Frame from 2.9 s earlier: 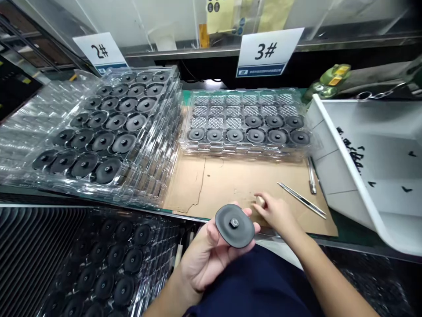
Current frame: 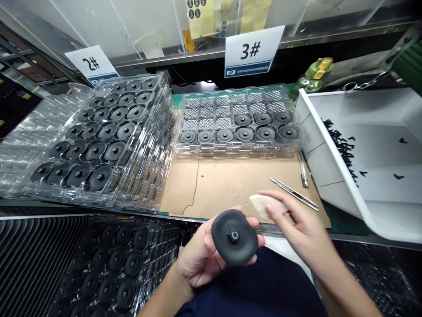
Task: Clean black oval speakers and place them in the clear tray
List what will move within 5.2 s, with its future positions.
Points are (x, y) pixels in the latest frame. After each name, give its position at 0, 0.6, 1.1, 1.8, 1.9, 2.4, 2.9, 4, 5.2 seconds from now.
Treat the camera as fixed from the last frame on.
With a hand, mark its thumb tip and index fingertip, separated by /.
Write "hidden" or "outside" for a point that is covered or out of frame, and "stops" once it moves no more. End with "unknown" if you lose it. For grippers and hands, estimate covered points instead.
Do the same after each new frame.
black oval speaker: (234, 237) (219, 222) (224, 217) (237, 217) (235, 209) (232, 212) (222, 182) (236, 182) (238, 227)
cream wedge-shaped sponge: (266, 207) (240, 194) (259, 195) (250, 210) (231, 212) (245, 177) hidden (230, 175) (273, 213)
left hand: (216, 241)/(241, 212) (209, 225)/(220, 201) (216, 225)/(224, 196) (229, 231)/(232, 195) (235, 227)/(239, 202) (217, 210)/(235, 197) (210, 179)/(224, 172) (236, 189)/(237, 171) (234, 236)/(235, 201)
right hand: (262, 212)/(254, 199) (240, 196)/(231, 190) (255, 200)/(248, 188) (258, 222)/(241, 210) (252, 225)/(230, 219) (246, 180)/(237, 174) (234, 211)/(229, 208) (247, 186)/(235, 174) (267, 215)/(259, 202)

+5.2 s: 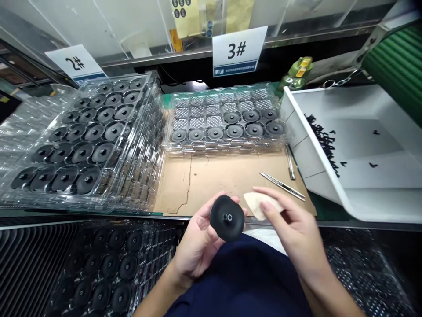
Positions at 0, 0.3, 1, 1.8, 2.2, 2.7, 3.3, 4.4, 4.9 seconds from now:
black oval speaker: (227, 218) (207, 212) (211, 219) (205, 212) (213, 215) (209, 215) (210, 212) (234, 222) (246, 240)
cream wedge-shaped sponge: (260, 204) (232, 224) (251, 200) (240, 209) (234, 195) (249, 222) (241, 194) stops
left hand: (223, 227)/(224, 195) (205, 227)/(204, 191) (209, 228)/(209, 194) (203, 227)/(204, 192) (206, 227)/(212, 193) (204, 230)/(207, 192) (192, 210)/(211, 198) (245, 244)/(218, 193) (259, 263)/(237, 197)
right hand: (254, 206)/(247, 195) (238, 222)/(225, 215) (250, 208)/(241, 194) (238, 205)/(233, 201) (237, 205)/(224, 193) (254, 221)/(243, 212) (244, 193)/(237, 189) (259, 231)/(248, 218) (257, 242)/(239, 220)

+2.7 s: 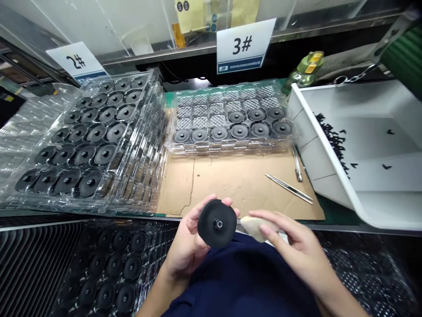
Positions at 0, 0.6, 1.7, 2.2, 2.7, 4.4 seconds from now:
black oval speaker: (217, 224) (216, 218) (242, 229) (256, 249) (261, 258) hidden
cream wedge-shaped sponge: (257, 228) (247, 196) (247, 192) stops
left hand: (212, 241)/(214, 197) (198, 216)/(217, 202) (253, 252)/(225, 198) (271, 276)/(244, 201) (276, 292)/(248, 205) unknown
right hand: (263, 228)/(251, 217) (250, 195)/(242, 190) (269, 239)/(257, 225) (269, 253)/(248, 228) (277, 269)/(262, 247) (368, 234)/(370, 237)

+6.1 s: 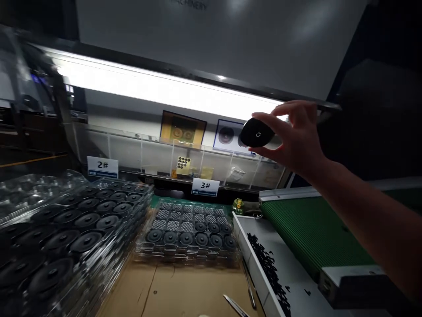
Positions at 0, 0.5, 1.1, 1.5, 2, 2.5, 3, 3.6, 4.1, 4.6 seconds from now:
black oval speaker: (257, 133) (209, 278) outside outside outside outside outside outside hidden hidden
cream wedge-shaped sponge: outside outside outside outside (174, 280) (204, 279) (195, 307) (186, 311) (194, 303) (182, 296)
right hand: (251, 145)/(255, 117) outside/(163, 273) outside/(179, 305) outside (184, 282)/(178, 273) (198, 285)/(193, 272) (196, 301)/(190, 297) (188, 314)/(180, 299) (196, 316)/(187, 307) (182, 312)/(171, 305)

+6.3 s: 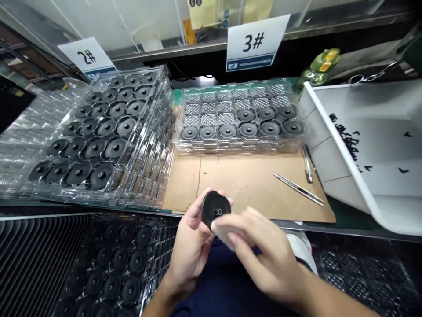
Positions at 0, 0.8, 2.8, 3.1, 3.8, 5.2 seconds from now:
black oval speaker: (216, 210) (257, 225) hidden (242, 229) (258, 231) (206, 223)
cream wedge-shaped sponge: (226, 233) hidden (227, 208) (247, 187) (245, 210) (237, 191)
left hand: (216, 221)/(215, 189) (251, 228)/(247, 195) unknown
right hand: (227, 220)/(212, 213) (279, 224)/(255, 214) (231, 213)/(211, 209) (257, 191)/(240, 181) (285, 218)/(268, 204) (228, 222)/(215, 210)

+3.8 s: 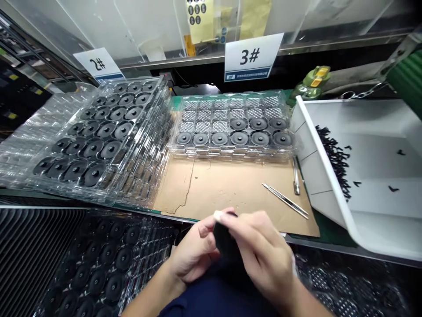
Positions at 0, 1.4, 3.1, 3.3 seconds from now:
black oval speaker: (226, 239) (186, 227) hidden hidden
cream wedge-shaped sponge: (220, 217) (226, 199) stops
left hand: (217, 234)/(228, 210) (197, 248)/(161, 203) outside (92, 290)/(92, 277)
right hand: (250, 228)/(232, 213) (208, 228)/(195, 215) unknown

